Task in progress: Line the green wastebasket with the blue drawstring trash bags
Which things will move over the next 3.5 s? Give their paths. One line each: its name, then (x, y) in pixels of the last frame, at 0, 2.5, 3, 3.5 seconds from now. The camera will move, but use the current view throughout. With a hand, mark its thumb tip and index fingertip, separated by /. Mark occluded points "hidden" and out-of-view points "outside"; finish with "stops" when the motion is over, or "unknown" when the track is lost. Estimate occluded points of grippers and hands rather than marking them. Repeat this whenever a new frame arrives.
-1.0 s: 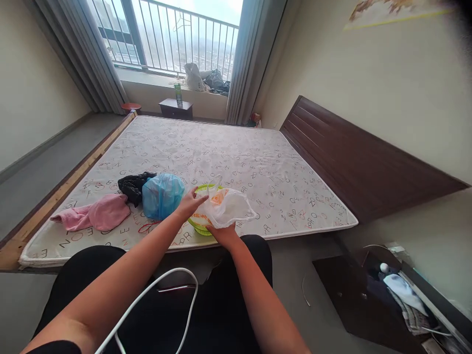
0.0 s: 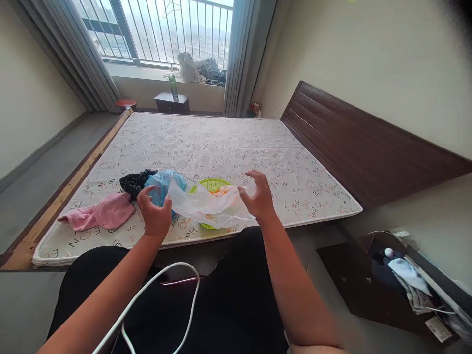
white plastic bag with orange print: (208, 206) (192, 221) (196, 221) (201, 220)
green plastic wastebasket: (212, 204) (193, 228) (196, 228) (200, 228)
left hand: (170, 196)/(159, 189) (174, 210)/(185, 210) unknown
right hand: (240, 188)/(243, 174) (226, 212)/(221, 214) unknown

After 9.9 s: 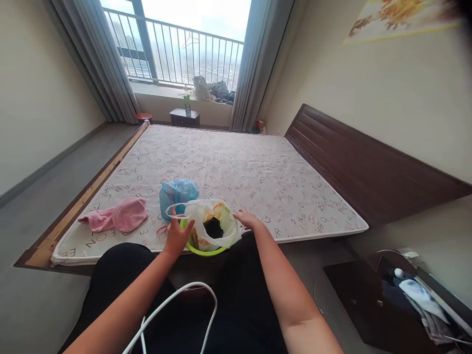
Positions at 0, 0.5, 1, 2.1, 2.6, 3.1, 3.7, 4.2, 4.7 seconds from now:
white plastic bag with orange print: (210, 225) (206, 219) (208, 223) (215, 230) (214, 241) (214, 234) (209, 229) (209, 237) (212, 237)
green plastic wastebasket: (206, 239) (205, 226) stops
left hand: (193, 219)/(179, 207) (167, 189)/(178, 195) (162, 188)/(168, 203) (215, 227)/(219, 225) (223, 229)/(218, 234) (219, 218)/(217, 221) (213, 214)/(209, 217) (206, 232)/(211, 232) (207, 225)/(215, 225)
right hand: (231, 215)/(235, 211) (234, 216)/(236, 216) (250, 197)/(249, 196) (229, 200)/(227, 200) (209, 216)/(203, 210) (227, 216)/(224, 216) (210, 226)/(209, 227) (214, 215)/(207, 215) (212, 219)/(209, 218)

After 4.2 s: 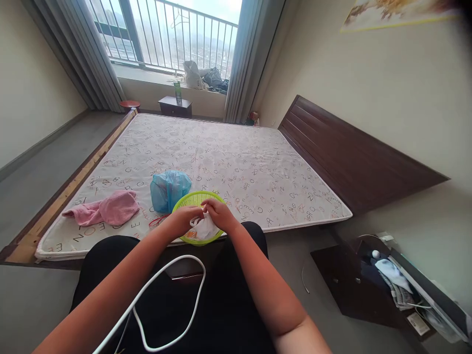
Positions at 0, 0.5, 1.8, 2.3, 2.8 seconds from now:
blue drawstring trash bag: (170, 190) (170, 190) (170, 190) (170, 190) (186, 179)
white plastic bag with orange print: (201, 227) (203, 227) (187, 188) (149, 175) (149, 175)
green plastic wastebasket: (198, 214) (198, 214) (198, 214) (203, 215) (213, 208)
right hand: (207, 206)/(200, 206) (204, 209)/(201, 209) (181, 221)/(173, 212) (224, 223)/(223, 214) (232, 218)/(233, 207)

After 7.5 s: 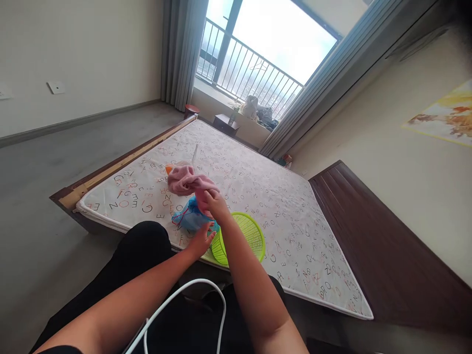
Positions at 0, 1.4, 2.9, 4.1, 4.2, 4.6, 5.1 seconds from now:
blue drawstring trash bag: (194, 217) (209, 218) (237, 297) (234, 294) stops
pink towel: (192, 184) (192, 214) stops
left hand: (214, 233)/(215, 224) (206, 215)/(198, 214) (242, 277)/(238, 262) (247, 302)/(240, 305) (247, 310)/(238, 308) (259, 330)/(239, 326) (238, 331)/(223, 324)
right hand: (206, 190)/(203, 191) (250, 274)/(247, 264) (245, 279)/(242, 278) (243, 278)/(241, 281) (243, 279)/(241, 281) (235, 292)/(235, 290) (239, 310)/(233, 301)

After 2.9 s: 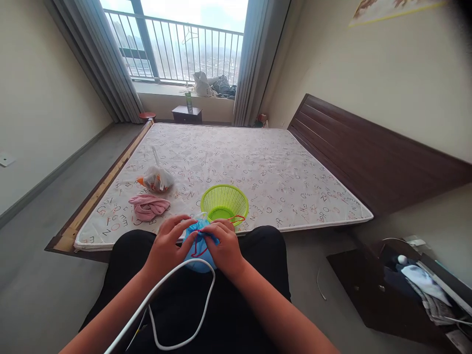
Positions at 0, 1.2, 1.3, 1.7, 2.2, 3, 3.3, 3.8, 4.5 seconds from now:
blue drawstring trash bag: (199, 248) (204, 248) (203, 248) (201, 247) (202, 248) (205, 248) (212, 248) (207, 238) (202, 240)
left hand: (197, 233)/(195, 224) (207, 248)/(206, 252) (210, 253)/(206, 255) (210, 260)/(200, 265) (207, 270)/(200, 271) (160, 209)/(164, 207) (212, 244)/(210, 227) (186, 213)/(186, 212) (182, 212)/(188, 210)
right hand: (205, 233)/(200, 233) (216, 235)/(214, 237) (216, 235)/(214, 237) (211, 247)/(209, 246) (213, 257)/(204, 253) (227, 219)/(223, 226) (228, 218)/(222, 223) (260, 201)/(253, 206) (213, 228)/(211, 220)

